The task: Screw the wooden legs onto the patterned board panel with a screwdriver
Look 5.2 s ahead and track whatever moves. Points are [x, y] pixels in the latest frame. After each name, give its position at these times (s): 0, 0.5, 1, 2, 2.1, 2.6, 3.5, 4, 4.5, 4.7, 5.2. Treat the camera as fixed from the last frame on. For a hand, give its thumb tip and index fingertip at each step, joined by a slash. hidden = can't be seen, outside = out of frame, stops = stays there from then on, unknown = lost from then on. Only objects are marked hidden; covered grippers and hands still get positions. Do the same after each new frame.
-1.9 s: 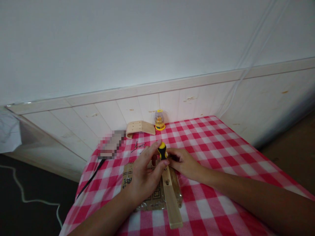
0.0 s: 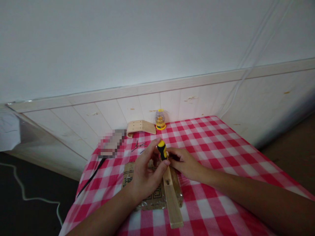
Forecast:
left hand: [164, 159]/[157, 138] [162, 160]/[154, 139] [165, 160]/[157, 140] [163, 161]/[157, 140] [163, 161]/[157, 140] [163, 161]/[158, 142] [163, 162]/[160, 143] [164, 163]/[161, 144] [161, 161]/[153, 140] [162, 161]/[155, 141] [165, 161]/[157, 141]

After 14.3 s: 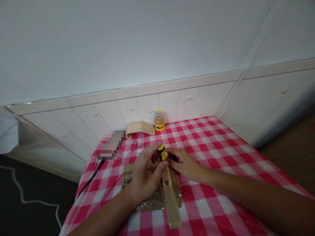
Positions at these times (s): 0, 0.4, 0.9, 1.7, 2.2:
left hand: [163, 161]/[159, 144] [162, 162]/[159, 144] [162, 161]/[159, 142] [161, 161]/[158, 142] [159, 161]/[153, 140]

